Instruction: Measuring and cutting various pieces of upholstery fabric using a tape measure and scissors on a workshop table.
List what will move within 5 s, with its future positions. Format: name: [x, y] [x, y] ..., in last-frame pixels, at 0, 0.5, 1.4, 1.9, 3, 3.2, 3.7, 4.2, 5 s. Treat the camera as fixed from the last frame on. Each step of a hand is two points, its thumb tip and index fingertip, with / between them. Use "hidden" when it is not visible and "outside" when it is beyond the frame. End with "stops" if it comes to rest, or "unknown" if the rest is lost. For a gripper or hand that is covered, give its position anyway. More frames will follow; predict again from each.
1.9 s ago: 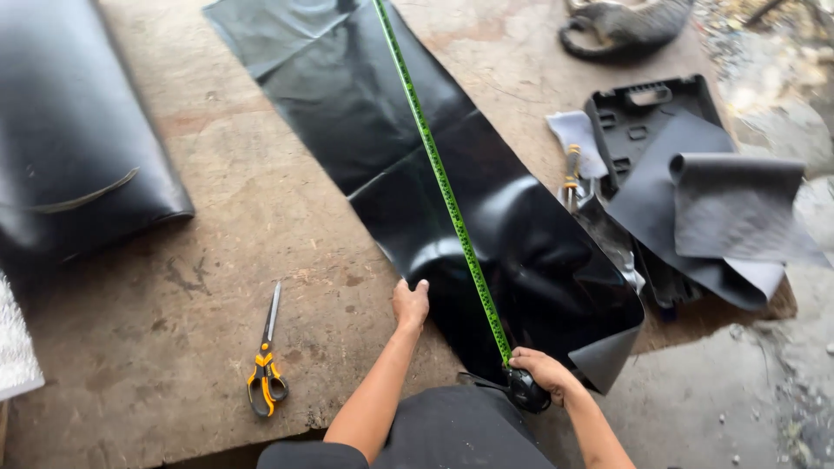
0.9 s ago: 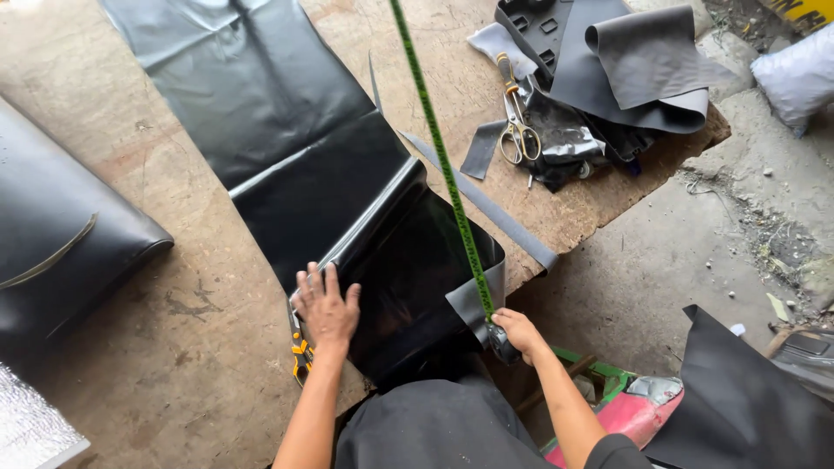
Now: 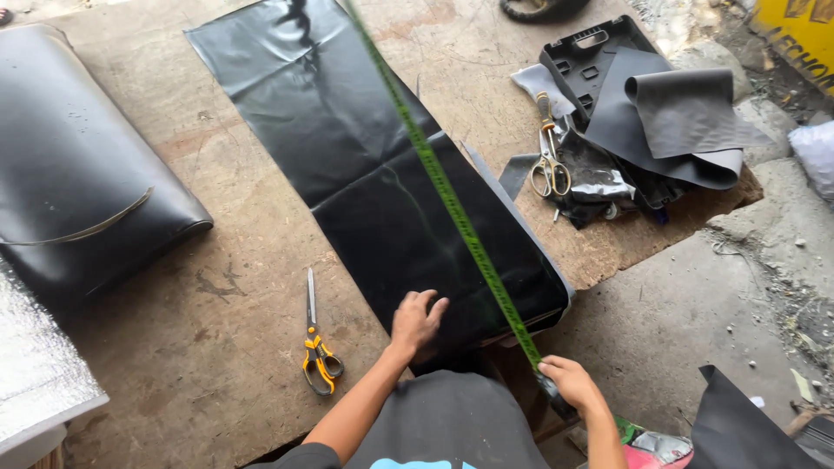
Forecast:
tape measure with green blade: [556, 395] [489, 348] [473, 320] [466, 318] [460, 314] stops
yellow and black handled scissors: [314, 339] [314, 339] [314, 339] [314, 339] [314, 339] [314, 339] [313, 337] [316, 341] [292, 365]
left hand: [444, 301]/[435, 293] [406, 248]/[408, 256] [385, 218]/[379, 227] [385, 218]/[380, 227] [388, 219]/[384, 227] [394, 218]/[388, 226] [327, 379]/[315, 365] [329, 370]/[316, 378] [285, 390]/[263, 403]
right hand: [541, 365]/[536, 369] [469, 329]/[470, 326] [456, 312]/[467, 313] [454, 313]/[462, 296] [452, 316]/[447, 302] [453, 313]/[447, 301] [450, 309]/[447, 295] [456, 311]/[450, 295] [453, 316]/[451, 300]

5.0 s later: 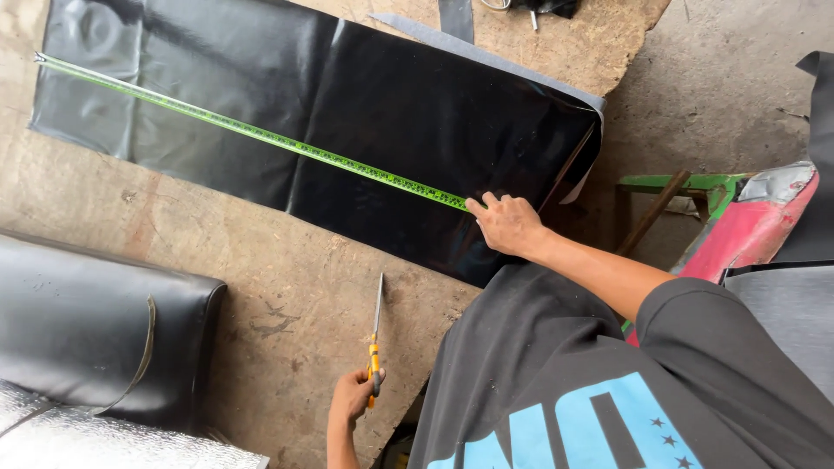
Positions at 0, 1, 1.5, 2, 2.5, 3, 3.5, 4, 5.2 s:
tape measure with green blade: [486, 211] [495, 219] [501, 224] [508, 227] [509, 226] [509, 224] [511, 225] [566, 207] [669, 184]
yellow and black handled scissors: [375, 345] [385, 341] [404, 354] [425, 334] [432, 322] [434, 324] [440, 319] [443, 307] [472, 250]
left hand: [385, 369]/[374, 390] [392, 381]/[383, 383] [402, 399]/[390, 401] [426, 376]/[417, 382] [431, 364]/[424, 368] [432, 369]/[426, 373] [435, 360]/[433, 365] [445, 349]/[442, 354] [479, 288]/[479, 293]
right hand: [483, 216]/[472, 201] [474, 231]/[473, 201] [488, 242]/[491, 194] [502, 248]/[513, 204] [504, 243]/[511, 213] [504, 243]/[510, 214] [504, 242]/[511, 215] [555, 223]/[569, 195] [654, 193]/[675, 186]

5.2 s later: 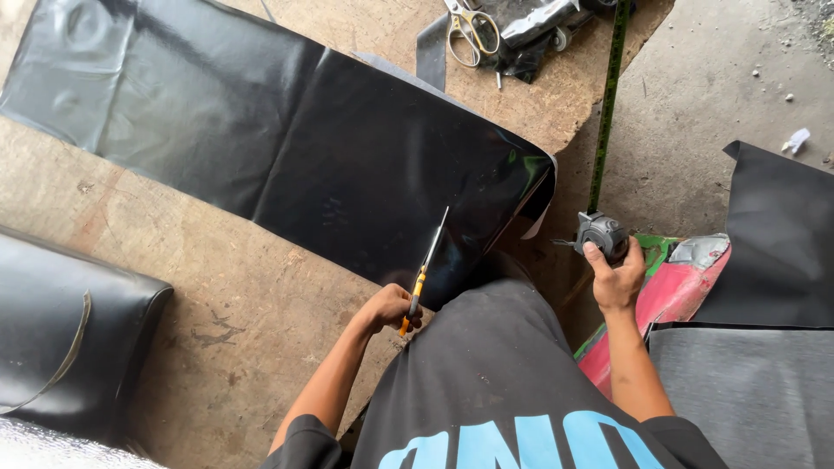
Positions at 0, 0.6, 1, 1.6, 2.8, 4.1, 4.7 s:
tape measure with green blade: [601, 237] [601, 230] [602, 230] [602, 236] [574, 253] [455, 334] [439, 330]
yellow and black handled scissors: [421, 278] [434, 248] [445, 224] [459, 195] [456, 191] [309, 322] [309, 322]
left hand: [423, 315]/[422, 320] [436, 286]/[435, 290] [447, 262]/[444, 264] [464, 226]/[461, 230] [460, 225]/[452, 235] [461, 319]/[437, 305] [434, 312]/[439, 312]
right hand: [587, 243]/[606, 239] [592, 237]/[608, 236] [594, 235]/[609, 234] [591, 241]/[606, 241] [566, 255]/[579, 251] [456, 359]/[452, 325] [426, 257]/[428, 263]

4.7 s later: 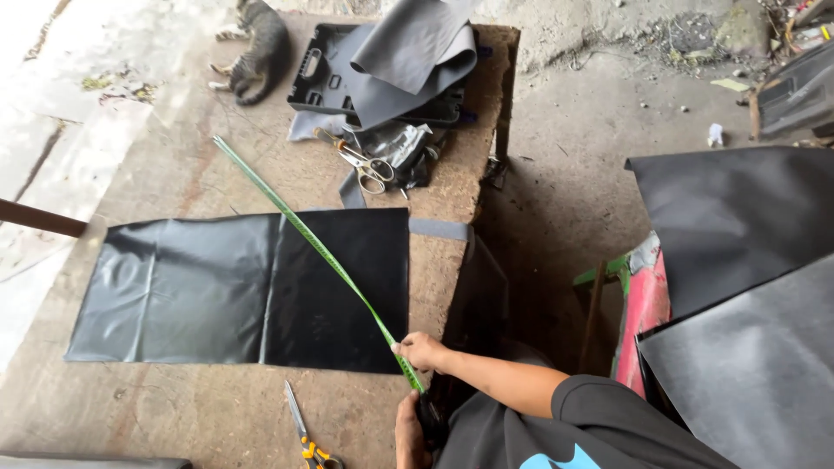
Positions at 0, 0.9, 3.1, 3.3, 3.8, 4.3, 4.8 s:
tape measure with green blade: [426, 409] [418, 396] hidden [378, 197] [352, 190] stops
black vinyl offcut with pale gray backing: [483, 284] [483, 284] [491, 279] [537, 282] [577, 220] [608, 126] outside
bunch of dark gray fabric scraps: [407, 59] [407, 59] [407, 59] [407, 59] [407, 59] [407, 59] [388, 15]
left hand: [413, 392]/[422, 392] [409, 378]/[402, 374] unknown
right hand: [390, 344]/[399, 350] [386, 318]/[390, 324] [514, 291]/[520, 294] [541, 287]/[546, 290] [606, 227]/[620, 216] [659, 74]/[664, 68] outside

